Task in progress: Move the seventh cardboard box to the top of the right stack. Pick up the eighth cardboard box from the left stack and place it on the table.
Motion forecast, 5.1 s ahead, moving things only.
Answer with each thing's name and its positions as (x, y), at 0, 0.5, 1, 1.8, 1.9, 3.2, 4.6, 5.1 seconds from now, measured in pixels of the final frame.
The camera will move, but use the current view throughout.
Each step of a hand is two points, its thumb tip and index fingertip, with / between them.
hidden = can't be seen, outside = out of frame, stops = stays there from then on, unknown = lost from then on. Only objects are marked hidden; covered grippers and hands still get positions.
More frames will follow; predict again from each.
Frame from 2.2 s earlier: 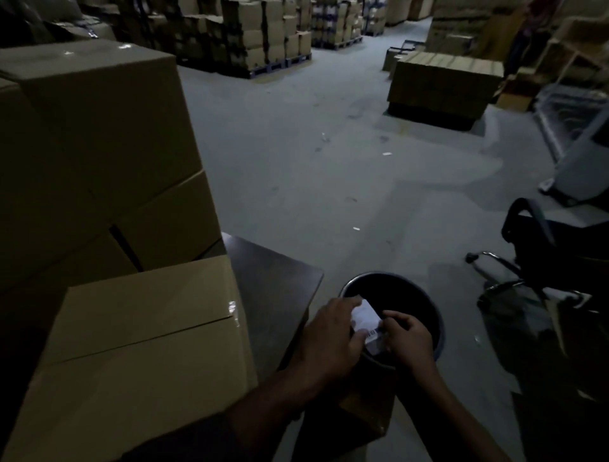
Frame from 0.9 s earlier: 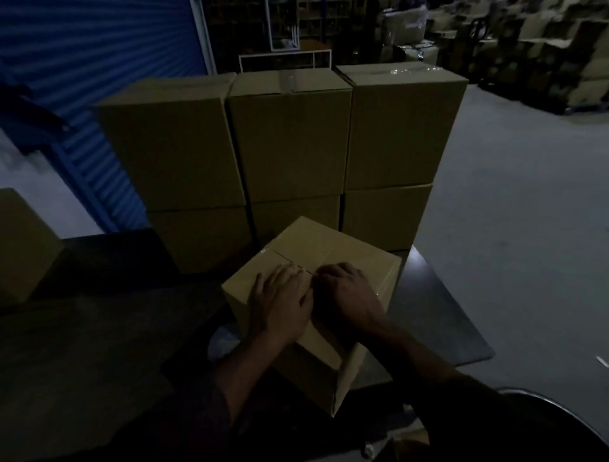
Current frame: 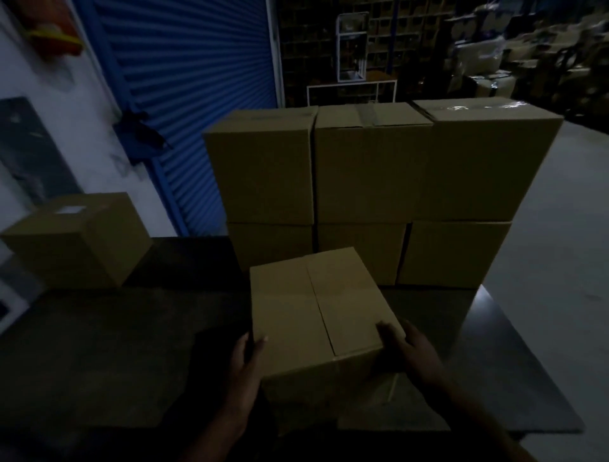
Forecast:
plain cardboard box: (324, 329) (244, 258) (113, 141) (247, 45) (254, 51) (275, 88) stops
taped cardboard box: (78, 240) (78, 240) (78, 240) (78, 240) (78, 240) (78, 240) (112, 271) (225, 303)

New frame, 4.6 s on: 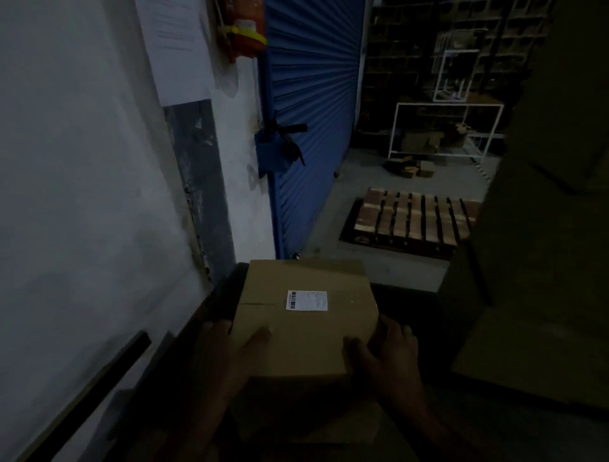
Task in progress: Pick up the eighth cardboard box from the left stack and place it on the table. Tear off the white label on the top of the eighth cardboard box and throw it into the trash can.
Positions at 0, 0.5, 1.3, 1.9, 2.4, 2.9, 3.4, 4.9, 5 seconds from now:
taped cardboard box: (306, 338) outside outside outside outside outside outside outside outside
left hand: (272, 320)/(235, 319) outside/(460, 447) outside outside outside outside outside outside outside
right hand: (349, 333)/(380, 309) outside outside outside outside outside outside outside outside

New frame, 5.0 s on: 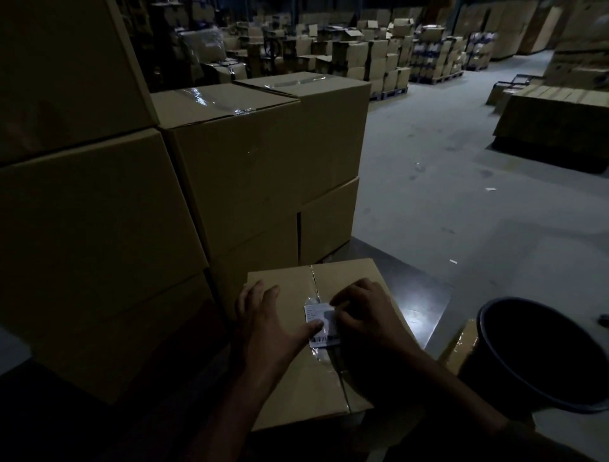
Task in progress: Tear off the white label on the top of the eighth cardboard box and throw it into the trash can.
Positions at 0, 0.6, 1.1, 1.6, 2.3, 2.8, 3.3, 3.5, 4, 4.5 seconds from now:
taped cardboard box: (322, 348) (330, 338) (332, 335) (333, 337) (331, 347) (326, 347) (325, 345) (326, 345) (327, 344) (343, 347)
left hand: (320, 313)/(276, 282) (298, 359)/(268, 333) (322, 296)/(288, 269) (321, 299)/(290, 272) (307, 309)/(270, 287) (327, 311)/(281, 275) (328, 313)/(288, 280) (329, 315)/(289, 283) (316, 303)/(279, 268) (311, 327)/(258, 290)
right hand: (331, 306)/(332, 299) (351, 286)/(347, 281) (332, 296)/(330, 293) (340, 306)/(338, 307) (374, 325)/(372, 316) (347, 320)/(349, 308) (351, 312)/(350, 310) (353, 316)/(351, 313) (380, 352)/(380, 337) (375, 295)/(368, 287)

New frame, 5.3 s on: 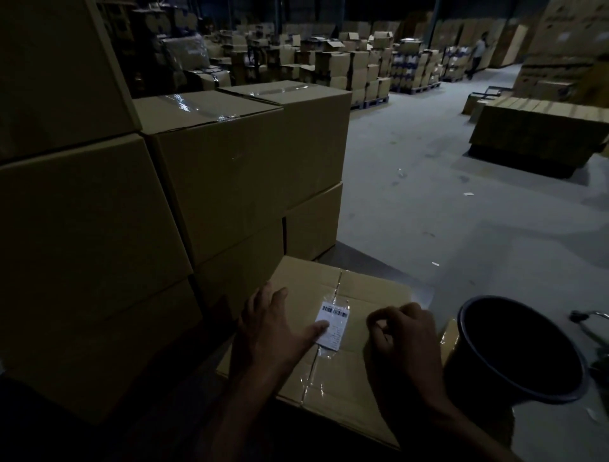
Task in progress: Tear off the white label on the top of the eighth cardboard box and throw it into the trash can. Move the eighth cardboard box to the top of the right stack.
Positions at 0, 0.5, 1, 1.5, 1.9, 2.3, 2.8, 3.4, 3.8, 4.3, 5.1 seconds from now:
taped cardboard box: (325, 348) (328, 344) (336, 344) (334, 343) (333, 341) (334, 340) (335, 339) (339, 341) (334, 350) (386, 333) (386, 333)
white barcode label: (331, 325) (331, 325) (331, 325) (324, 307) (322, 306) (321, 303) (330, 313) (365, 313) (462, 305) (582, 348) hidden
left hand: (326, 314)/(283, 280) (308, 354)/(274, 333) (312, 303)/(296, 289) (309, 302)/(295, 294) (310, 302)/(296, 294) (306, 303)/(297, 295) (305, 300)/(298, 290) (297, 299)/(294, 284) (303, 303)/(297, 291) (539, 344)/(514, 314) (510, 298)/(494, 279)
right hand: (370, 325)/(369, 317) (345, 297)/(341, 286) (329, 309)/(342, 307) (338, 292)/(349, 303) (340, 296)/(345, 302) (333, 300)/(340, 298) (328, 293)/(334, 298) (359, 314)/(355, 312) (425, 311)/(416, 305) (546, 356)/(539, 351) (486, 313)/(481, 304)

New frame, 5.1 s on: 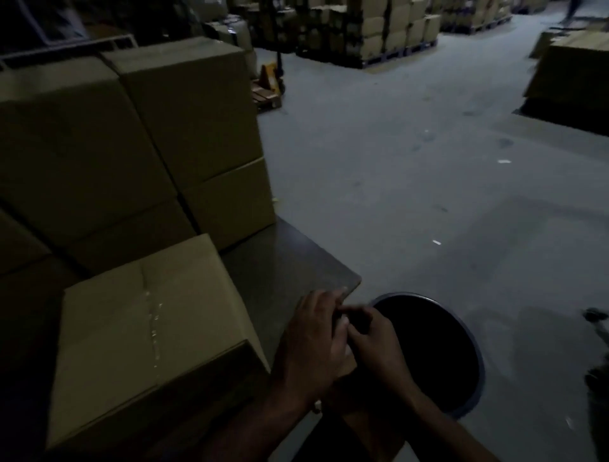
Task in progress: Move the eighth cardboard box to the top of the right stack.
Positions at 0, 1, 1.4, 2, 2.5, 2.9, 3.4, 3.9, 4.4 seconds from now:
taped cardboard box: (152, 348) (147, 333) (139, 334) (145, 351) (16, 280) outside outside outside outside
left hand: (344, 311)/(344, 285) (149, 317)/(155, 304) (150, 317)/(152, 306) (107, 368)/(80, 357) outside outside unknown
right hand: (341, 320)/(337, 309) (150, 327)/(160, 309) (147, 327)/(160, 307) (211, 312)/(229, 301) (196, 237)/(209, 187) outside outside outside outside

